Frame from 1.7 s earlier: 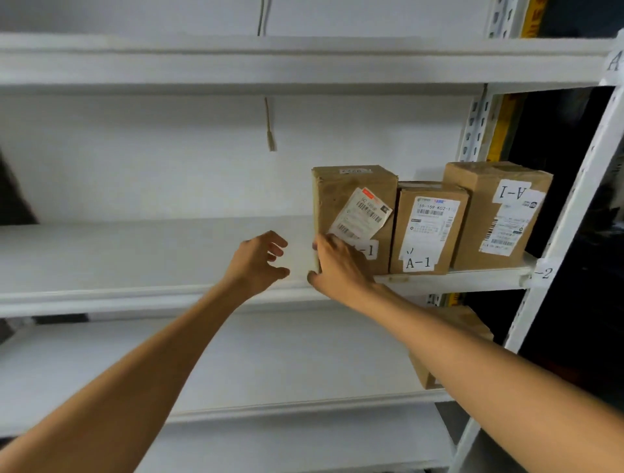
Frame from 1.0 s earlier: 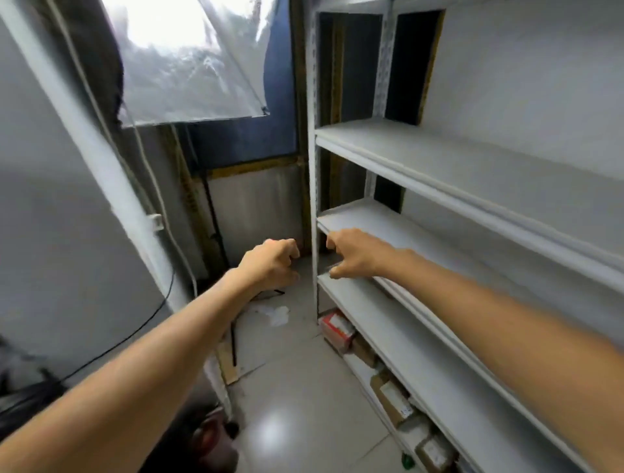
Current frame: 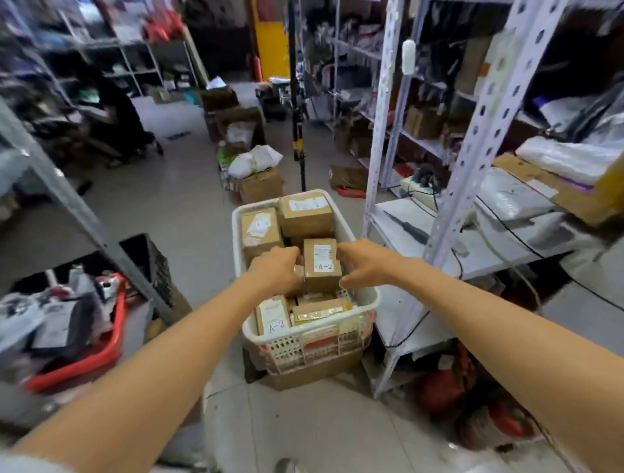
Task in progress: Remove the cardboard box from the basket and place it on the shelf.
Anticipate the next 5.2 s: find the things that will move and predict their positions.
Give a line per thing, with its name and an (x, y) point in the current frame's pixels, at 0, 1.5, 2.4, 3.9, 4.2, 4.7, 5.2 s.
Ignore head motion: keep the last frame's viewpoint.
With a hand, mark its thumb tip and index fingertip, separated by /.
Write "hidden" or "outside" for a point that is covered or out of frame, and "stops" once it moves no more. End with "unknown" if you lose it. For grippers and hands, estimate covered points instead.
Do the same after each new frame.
flat cardboard box labeled A-1, marked 08: (260, 232) (262, 237) (278, 267) (324, 211) (375, 277) (594, 346) hidden
left hand: (303, 277)/(299, 261) (248, 231)/(244, 225) (267, 266)/(255, 256) (302, 238)/(277, 180) (362, 319)/(332, 245) (578, 393)/(551, 287) unknown
right hand: (339, 282)/(336, 257) (273, 227)/(275, 221) (277, 252)/(288, 240) (313, 239)/(338, 197) (371, 320)/(403, 264) (615, 391)/outside unknown

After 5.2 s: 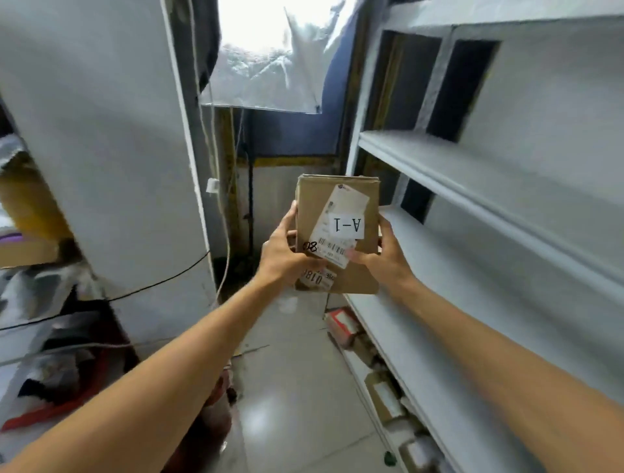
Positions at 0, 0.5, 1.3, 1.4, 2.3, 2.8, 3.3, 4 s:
flat cardboard box labeled A-1, marked 08: (337, 234) (557, 229) outside outside outside outside hidden hidden
left hand: (331, 261)/(297, 198) (503, 259)/(513, 185) outside outside outside (490, 214)/(505, 196) (328, 223)/(328, 207) outside
right hand: (341, 248)/(366, 212) (555, 256)/(618, 220) outside outside outside (508, 208)/(530, 193) (351, 231)/(348, 215) outside

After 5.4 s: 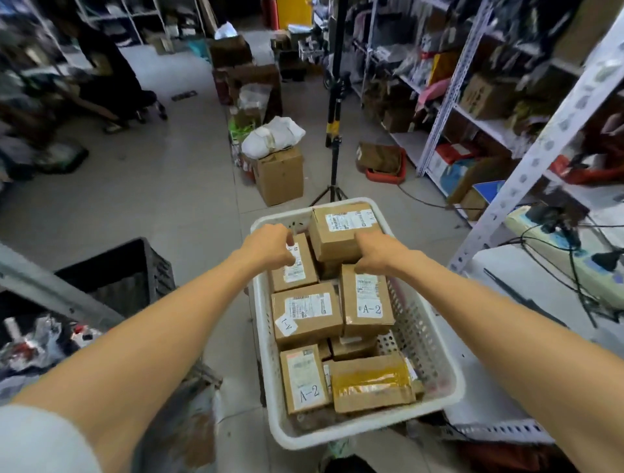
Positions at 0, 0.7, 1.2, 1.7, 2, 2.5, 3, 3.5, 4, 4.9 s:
cardboard box labeled A-2 with long shipping label: (345, 230) (346, 228) (347, 241) (337, 263) (340, 253) (368, 220) (401, 272) (507, 440) outside hidden
left hand: (292, 260)/(292, 244) (315, 215)/(318, 203) (329, 231)/(326, 219) (318, 262)/(318, 229) (324, 260)/(314, 220) (345, 253)/(331, 182) (375, 354)/(346, 236) outside/(507, 458) unknown
right hand: (359, 264)/(357, 249) (348, 247)/(358, 240) (329, 236)/(352, 238) (329, 268)/(361, 249) (339, 264)/(366, 233) (365, 255)/(400, 206) (395, 358)/(467, 267) outside unknown

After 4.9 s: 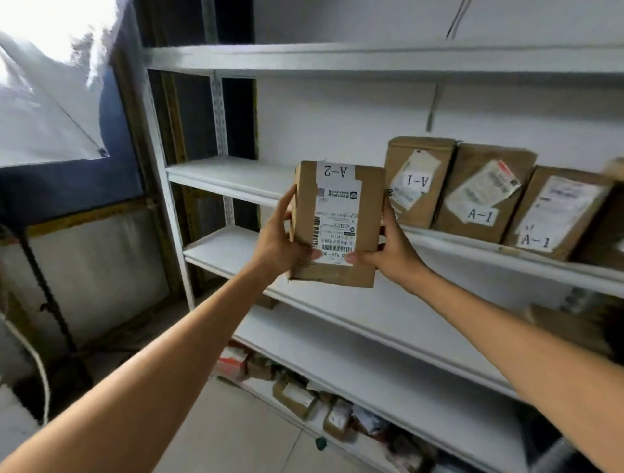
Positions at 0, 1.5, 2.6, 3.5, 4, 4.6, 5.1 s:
cardboard box labeled A-2 with long shipping label: (337, 223) (433, 313) (491, 313) hidden hidden hidden hidden
left hand: (323, 255)/(300, 185) (420, 313)/(410, 289) (473, 305)/(461, 302) (254, 319)/(240, 302) outside unknown
right hand: (344, 258)/(379, 194) (444, 319)/(474, 294) (500, 329)/(531, 316) (289, 306)/(283, 287) (11, 472)/outside unknown

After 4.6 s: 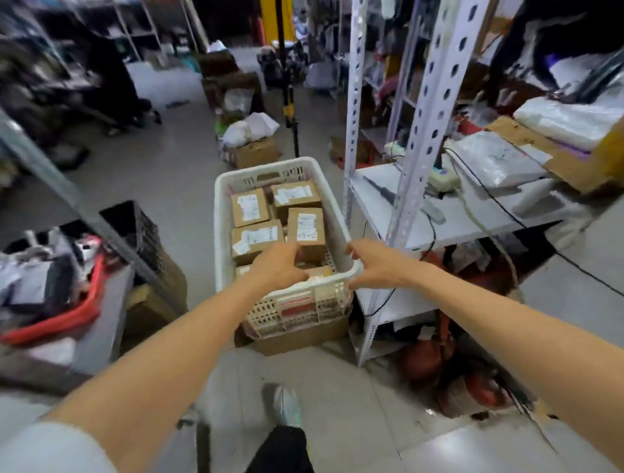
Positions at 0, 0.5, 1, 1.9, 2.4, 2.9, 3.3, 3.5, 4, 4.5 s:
narrow A-2 cardboard box with yellow tape: (317, 273) (317, 273) (295, 276) (297, 261) (283, 220) (252, 178) (260, 154) (285, 176) (374, 272) outside
left hand: (309, 274)/(304, 254) (257, 235)/(252, 226) (265, 265)/(263, 257) (267, 253)/(266, 250) (251, 222)/(244, 217) (223, 192)/(226, 173) (220, 173)/(224, 157) (239, 193)/(243, 176) (312, 272)/(321, 256) outside
right hand: (345, 280)/(346, 251) (288, 235)/(289, 215) (297, 265)/(295, 255) (293, 259)/(296, 248) (290, 208)/(288, 199) (256, 180)/(263, 156) (264, 160)/(273, 121) (287, 182)/(302, 138) (383, 287)/(418, 230) outside

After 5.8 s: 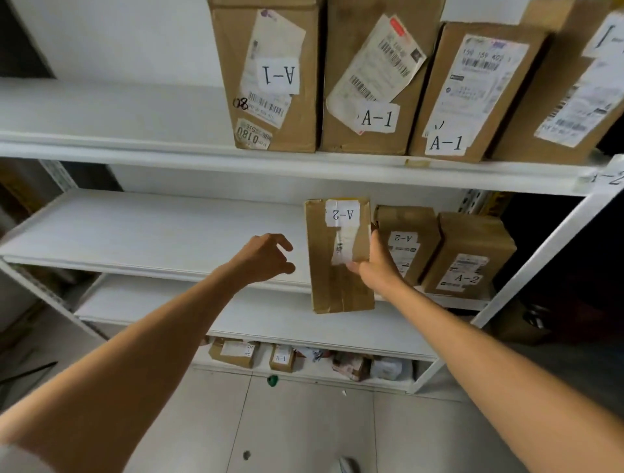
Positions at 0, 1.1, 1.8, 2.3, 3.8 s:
narrow A-2 cardboard box with yellow tape: (339, 256) (348, 232) (344, 236) hidden hidden
left hand: (296, 267)/(291, 251) (335, 253)/(324, 227) (224, 301)/(218, 282) outside unknown
right hand: (347, 263)/(367, 224) (385, 289)/(381, 276) (269, 286)/(263, 271) outside unknown

